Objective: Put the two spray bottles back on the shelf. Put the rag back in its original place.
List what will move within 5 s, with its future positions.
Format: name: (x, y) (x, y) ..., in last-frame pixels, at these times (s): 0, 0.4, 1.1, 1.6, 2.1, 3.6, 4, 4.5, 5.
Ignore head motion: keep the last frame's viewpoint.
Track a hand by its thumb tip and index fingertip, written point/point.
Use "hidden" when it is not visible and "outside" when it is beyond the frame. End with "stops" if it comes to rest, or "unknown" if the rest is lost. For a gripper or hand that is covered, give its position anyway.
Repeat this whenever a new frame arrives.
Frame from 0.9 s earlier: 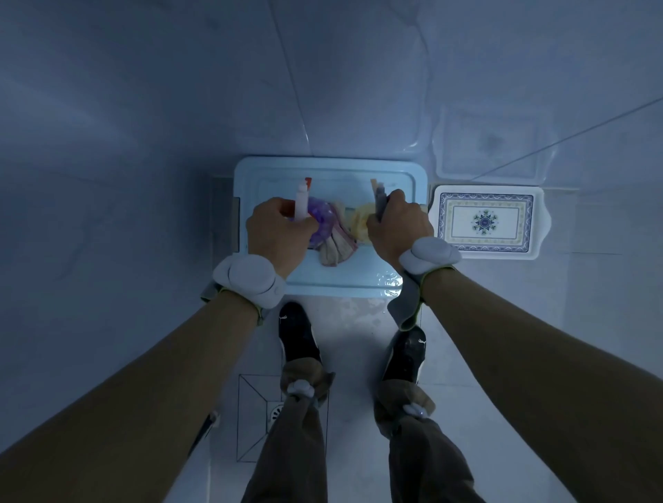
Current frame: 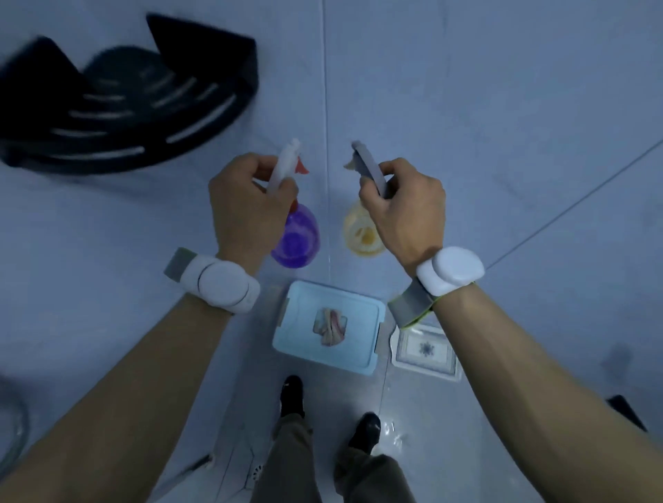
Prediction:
purple spray bottle: (294, 223) outside outside outside outside hidden hidden hidden hidden
clear yellow spray bottle with gray nozzle: (364, 216) outside outside outside outside hidden hidden hidden hidden
beige rag with pink edge: (331, 327) (331, 327) (331, 327) (331, 327) (331, 327) (331, 327) (331, 321) (340, 319) (392, 330)
left hand: (290, 176)/(287, 170) outside outside outside outside (325, 317)/(322, 316) (331, 316)/(325, 325) (329, 309)/(329, 314) (384, 319)/(382, 327)
right hand: (366, 174)/(371, 175) outside outside outside outside (337, 314)/(341, 309) (332, 319)/(338, 326) (354, 316)/(353, 317) (408, 329)/(408, 331)

